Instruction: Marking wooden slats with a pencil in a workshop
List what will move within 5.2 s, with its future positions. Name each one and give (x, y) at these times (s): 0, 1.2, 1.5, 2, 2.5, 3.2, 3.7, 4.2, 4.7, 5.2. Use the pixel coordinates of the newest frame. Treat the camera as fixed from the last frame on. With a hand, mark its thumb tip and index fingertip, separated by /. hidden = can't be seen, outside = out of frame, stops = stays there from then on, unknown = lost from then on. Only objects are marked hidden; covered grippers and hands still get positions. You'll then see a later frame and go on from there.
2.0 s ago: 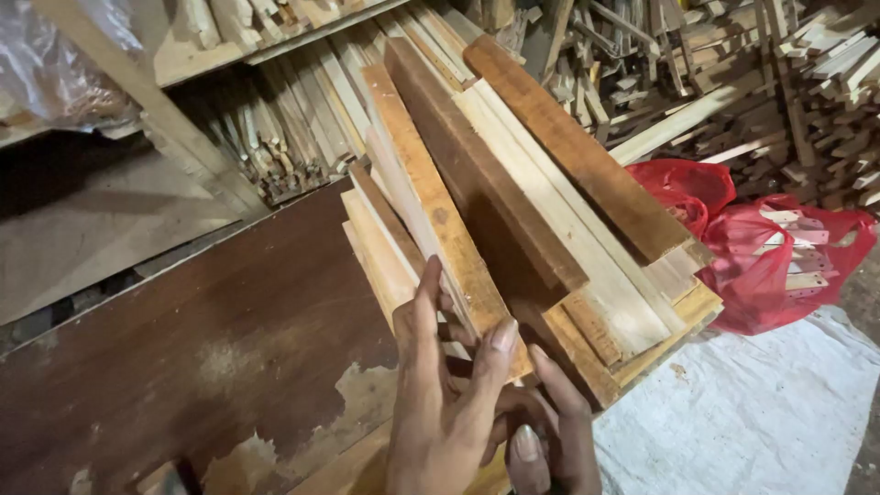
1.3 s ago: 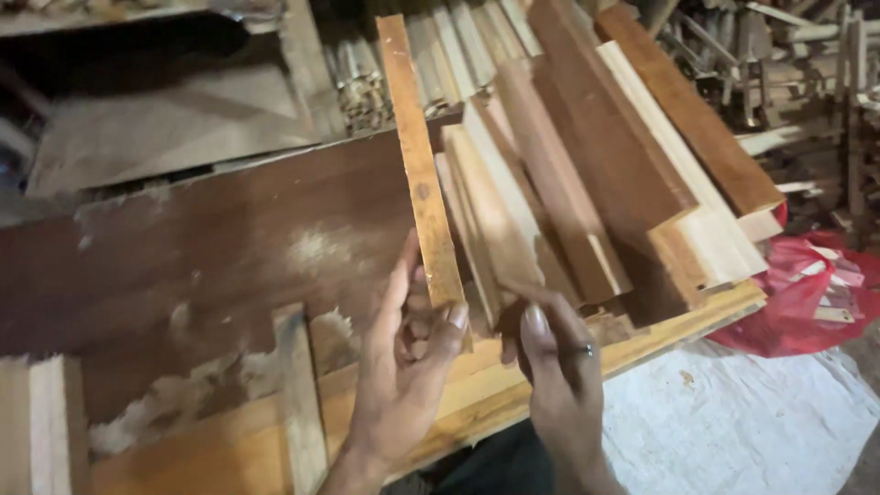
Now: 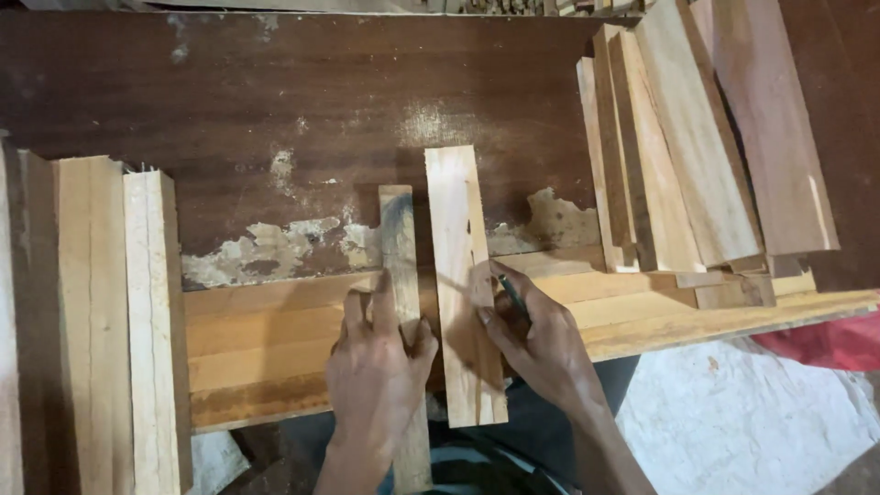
pale wooden slat with orange edge and dark knots: (465, 286) (481, 279) (469, 269) (467, 267) (467, 267) (466, 270) (467, 268) (465, 269) (446, 252) (450, 255)
wooden template strip with dark-stained tip: (404, 337) (461, 277) (445, 268) (442, 266) (439, 265) (437, 262) (437, 260) (436, 261) (417, 250) (419, 253)
dark green pencil: (514, 297) (508, 285) (492, 277) (495, 278) (494, 274) (495, 272) (495, 268) (495, 268) (511, 263) (514, 299)
left hand: (420, 324)/(383, 271) (473, 267)/(433, 210) (443, 257)/(414, 214) (445, 258)/(418, 217) (439, 258)/(413, 214) (441, 259)/(418, 226) (437, 259)/(417, 228) (432, 259)/(412, 224) (415, 262)/(396, 205) (405, 299)/(423, 212)
right hand: (484, 312)/(493, 261) (487, 318)/(486, 268) (466, 303)/(468, 250) (469, 303)/(470, 250) (463, 310)/(471, 251) (480, 323)/(476, 259) (463, 314)/(474, 259) (474, 311)/(478, 257) (495, 262)/(467, 245) (496, 286)/(474, 284)

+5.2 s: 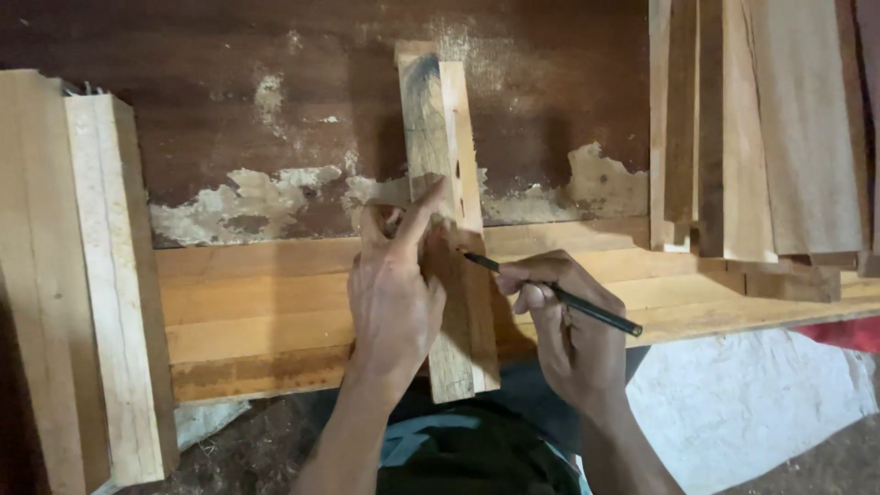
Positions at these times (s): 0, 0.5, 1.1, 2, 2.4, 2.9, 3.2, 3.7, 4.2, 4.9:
dark green pencil: (553, 293) (540, 312) (549, 294) (536, 302) (548, 441) (532, 257) (560, 408) (573, 258) (539, 172) (569, 262)
left hand: (416, 271)/(443, 170) (409, 250)/(440, 178) (412, 250)/(441, 178) (399, 274)/(442, 177) (438, 230)/(444, 182) (417, 268)/(437, 177) (435, 226)/(439, 182) (418, 258)/(432, 190) (424, 227)/(432, 182) (410, 198)/(438, 163)
right hand: (533, 278)/(502, 268) (525, 301)/(499, 292) (527, 285)/(500, 268) (517, 290)/(492, 277) (520, 455)/(510, 413) (506, 246)/(490, 236) (527, 383)/(495, 364) (550, 243)/(518, 253) (520, 163)/(484, 165) (533, 250)/(512, 272)

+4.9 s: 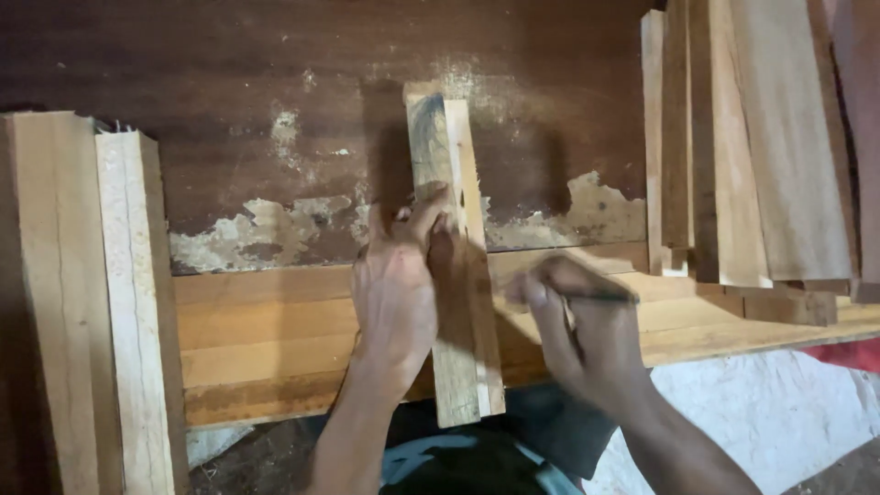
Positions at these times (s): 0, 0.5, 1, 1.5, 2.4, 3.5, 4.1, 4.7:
pale wooden slat with orange edge and dark knots: (477, 256) (476, 256) (475, 255) (471, 253) (474, 268) (478, 346) stops
wooden template strip with dark-stained tip: (441, 254) (441, 255) (440, 254) (436, 251) (440, 265) (447, 344) stops
dark green pencil: (571, 290) (566, 343) (524, 228) (603, 380) (506, 300) (517, 241) (577, 330) (532, 284)
left hand: (417, 226)/(445, 193) (404, 243)/(449, 190) (422, 260)/(441, 195) (436, 219)/(447, 189) (433, 248)/(446, 207) (441, 287)/(444, 250) (426, 292)/(453, 240) (434, 304)/(439, 249)
right hand: (536, 279)/(515, 299) (527, 321)/(503, 328) (503, 230)/(491, 213) (566, 360)/(530, 370) (492, 297)/(474, 275) (492, 227)/(478, 227) (534, 306)/(511, 307) (495, 269)/(477, 265)

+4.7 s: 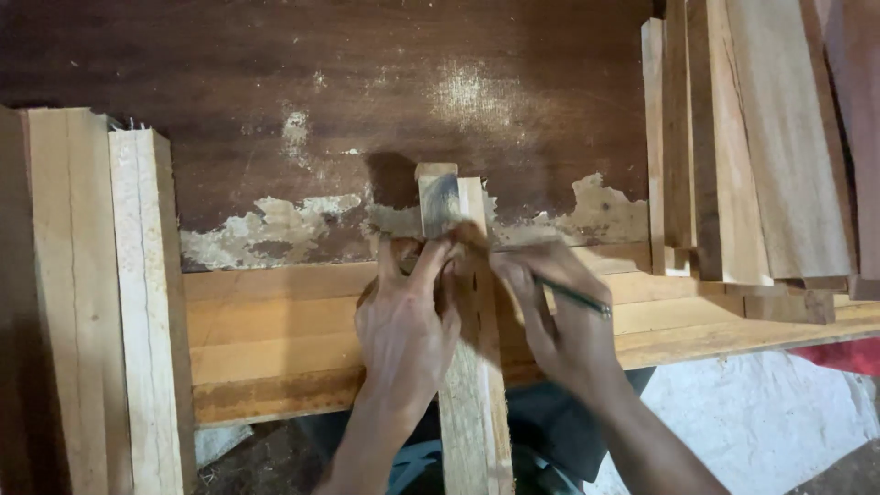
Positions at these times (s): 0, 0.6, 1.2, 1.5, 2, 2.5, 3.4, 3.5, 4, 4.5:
pale wooden slat with orange edge and dark knots: (485, 338) (485, 342) (487, 346) (487, 344) (487, 347) (487, 344) (487, 349) (487, 347) (491, 355) (474, 369)
wooden template strip with dark-stained tip: (454, 337) (454, 339) (454, 344) (456, 342) (455, 346) (454, 342) (452, 346) (453, 346) (452, 354) (518, 345)
dark green pencil: (543, 279) (524, 212) (542, 245) (515, 226) (532, 228) (564, 381) (564, 419) (567, 429) (565, 371) (584, 337)
left hand: (442, 301)/(449, 247) (449, 278)/(454, 254) (450, 283)/(456, 246) (449, 282)/(456, 252) (452, 272)/(454, 245) (442, 277)/(460, 235) (452, 269)/(461, 242) (452, 265)/(460, 243) (471, 308)/(435, 244) (513, 301)/(503, 243)
right hand: (508, 264)/(489, 260) (500, 200)/(483, 199) (513, 234)/(505, 233) (500, 215)/(477, 213) (509, 223)/(494, 209) (532, 361)/(505, 355) (533, 398)/(507, 389) (540, 410)/(510, 404) (547, 371)/(520, 345) (546, 344)/(544, 309)

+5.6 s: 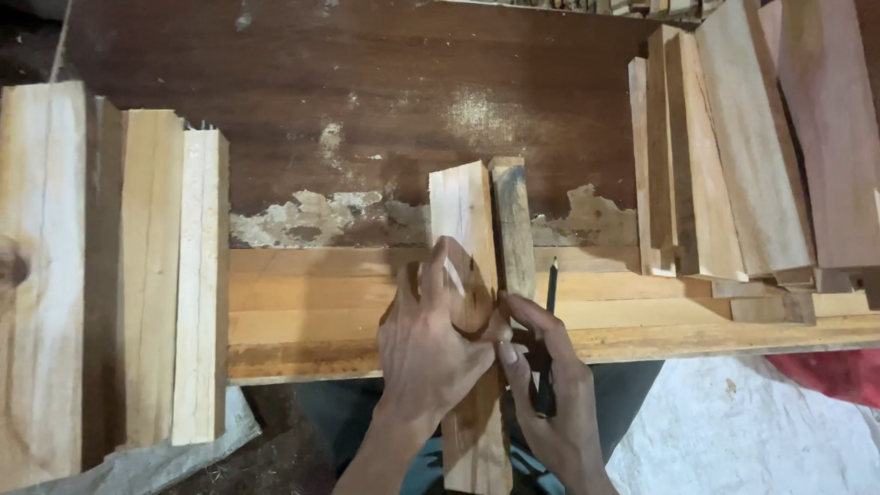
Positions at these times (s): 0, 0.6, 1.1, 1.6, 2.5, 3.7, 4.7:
pale wooden slat with orange edge and dark knots: (469, 325) (363, 301) (228, 287) (254, 280) (263, 277) stops
dark green pencil: (547, 334) (444, 316) (292, 276) (324, 279) (834, 371) (820, 343) (493, 317)
pinkish wooden slat: (833, 135) (833, 135) (833, 135) (833, 135) (833, 135) (777, 123) (459, 260)
left hand: (512, 309)/(442, 241) (356, 321)/(314, 256) (262, 334)/(222, 282) (294, 322)/(272, 279) (733, 251)/(724, 226) (848, 209)/(798, 132) (488, 361)/(451, 279)
right hand: (511, 342)/(506, 298) (414, 338)/(412, 275) (243, 319)/(257, 261) (290, 326)/(284, 265) (825, 313)/(796, 275) (805, 286)/(768, 255) (488, 315)/(474, 267)

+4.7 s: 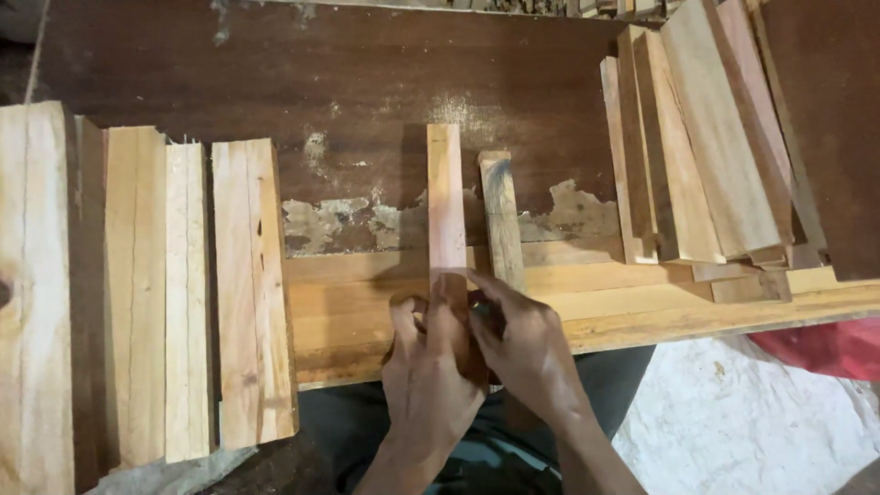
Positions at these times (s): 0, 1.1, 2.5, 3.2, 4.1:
wooden template strip with dark-stained tip: (510, 286) (515, 264) (484, 264) (475, 264) (467, 266)
dark green pencil: (484, 313) (543, 256) (511, 255) (526, 294) (521, 292)
pinkish wooden slat: (448, 261) (471, 269) (478, 276) (487, 269) (486, 272)
left hand: (482, 358)/(441, 279) (485, 311)/(462, 252) (486, 309)/(460, 247) (479, 290)/(455, 243) (464, 292)/(447, 248)
right hand: (480, 312)/(463, 266) (510, 251)/(526, 214) (488, 260)/(490, 213) (509, 299)/(494, 256) (509, 295)/(493, 252)

